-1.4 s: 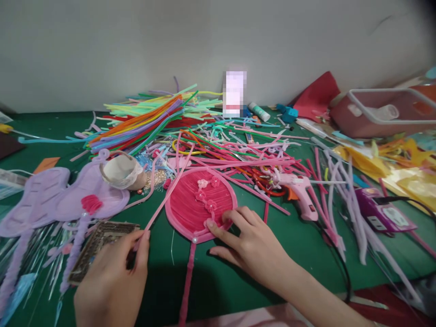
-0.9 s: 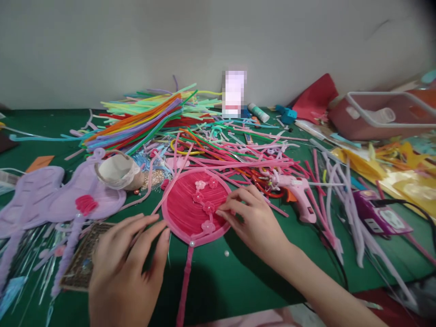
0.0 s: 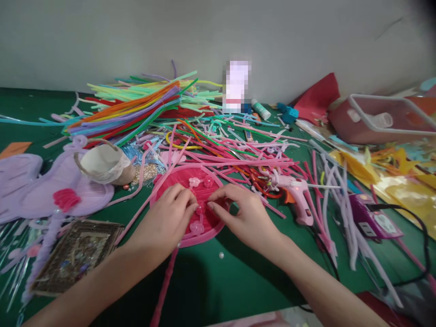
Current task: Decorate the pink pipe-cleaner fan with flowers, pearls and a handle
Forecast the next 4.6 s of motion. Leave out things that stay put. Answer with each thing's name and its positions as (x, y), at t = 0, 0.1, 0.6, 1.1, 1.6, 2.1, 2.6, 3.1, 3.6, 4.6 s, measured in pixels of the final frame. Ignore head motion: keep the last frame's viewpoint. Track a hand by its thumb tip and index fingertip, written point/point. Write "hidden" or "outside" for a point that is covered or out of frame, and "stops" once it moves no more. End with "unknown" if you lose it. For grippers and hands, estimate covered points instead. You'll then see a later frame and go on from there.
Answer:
left hand: (195, 203)/(194, 210) (194, 203)/(194, 210) (197, 207)/(197, 210) (196, 206)/(195, 210) (192, 206)/(191, 213) (187, 195)/(183, 206) (188, 193)/(187, 196) (200, 202)/(193, 213) (197, 199)/(191, 205) (191, 196)/(185, 203)
right hand: (213, 203)/(210, 205) (212, 205)/(208, 205) (209, 207)/(203, 206) (204, 206)/(200, 208) (204, 207)/(201, 210) (210, 195)/(207, 198) (247, 217)/(243, 220) (240, 189)/(234, 183) (236, 183)/(236, 191) (209, 192)/(209, 195)

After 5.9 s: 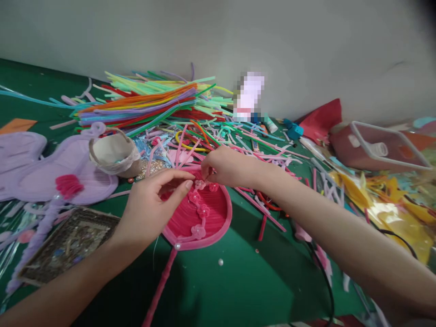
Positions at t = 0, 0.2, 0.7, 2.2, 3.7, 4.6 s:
left hand: (193, 183)/(194, 181) (194, 184)/(195, 182) (193, 186)/(194, 183) (194, 186)/(196, 185) (200, 189)/(197, 184) (209, 190)/(203, 195)
right hand: (210, 176)/(205, 181) (210, 181)/(204, 180) (211, 181)/(213, 181) (204, 176)/(207, 178) (203, 175)/(209, 180) (233, 218)/(229, 217)

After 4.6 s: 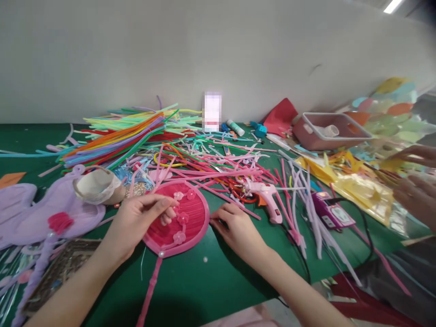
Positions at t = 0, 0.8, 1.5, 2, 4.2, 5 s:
left hand: (175, 200)/(176, 205) (200, 279)/(210, 284) (194, 263)/(202, 265) (193, 276)/(199, 269) (118, 285)/(124, 260) (145, 260)/(148, 248)
right hand: (213, 220)/(210, 220) (211, 223)/(208, 222) (217, 226)/(215, 231) (211, 223)/(211, 229) (207, 280)/(202, 287) (182, 210)/(183, 216)

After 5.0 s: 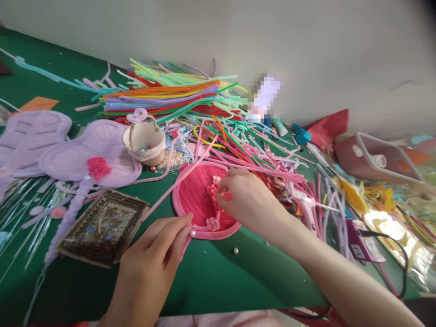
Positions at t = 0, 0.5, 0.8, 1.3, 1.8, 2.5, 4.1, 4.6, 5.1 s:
left hand: (184, 233)/(190, 221) (200, 202)/(199, 209) (201, 202)/(199, 205) (203, 197)/(203, 194) (203, 195)/(200, 198) (198, 190)/(195, 195) (205, 172)/(201, 178) unknown
right hand: (222, 192)/(221, 199) (223, 186)/(224, 190) (220, 195)/(217, 198) (231, 185)/(226, 187) (220, 194)/(215, 193) (223, 191)/(216, 191) (235, 188)/(231, 190) (247, 189)/(246, 199) (260, 221)/(248, 222)

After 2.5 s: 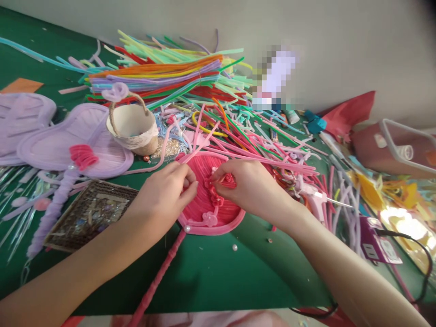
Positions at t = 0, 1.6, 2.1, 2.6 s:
left hand: (193, 183)/(190, 189) (201, 163)/(197, 169) unknown
right hand: (221, 184)/(214, 184) (235, 181)/(231, 183) (248, 183)/(246, 193) (261, 218)/(248, 219)

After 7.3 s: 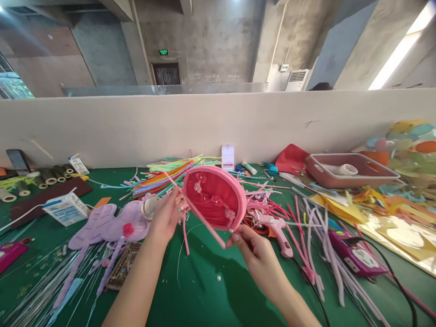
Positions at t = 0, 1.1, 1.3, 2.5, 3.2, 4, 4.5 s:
round pink pipe-cleaner fan: (214, 198) (202, 232) (197, 230) (199, 199) (195, 207) (183, 202) (188, 200)
long light pink pipe cleaner: (194, 210) (244, 256) (244, 256) (244, 256) (244, 256) hidden hidden
left hand: (180, 186)/(186, 189) (174, 221)/(171, 210) (160, 210)/(173, 205) (164, 194)/(189, 197) (178, 192)/(186, 195) (164, 183)/(169, 185) (171, 181)/(174, 186)
right hand: (235, 232)/(231, 243) (240, 232)/(257, 253) (236, 230)/(249, 251) (226, 214)/(222, 218) (199, 182)/(195, 182) (203, 213)/(203, 210) (198, 227)/(192, 226)

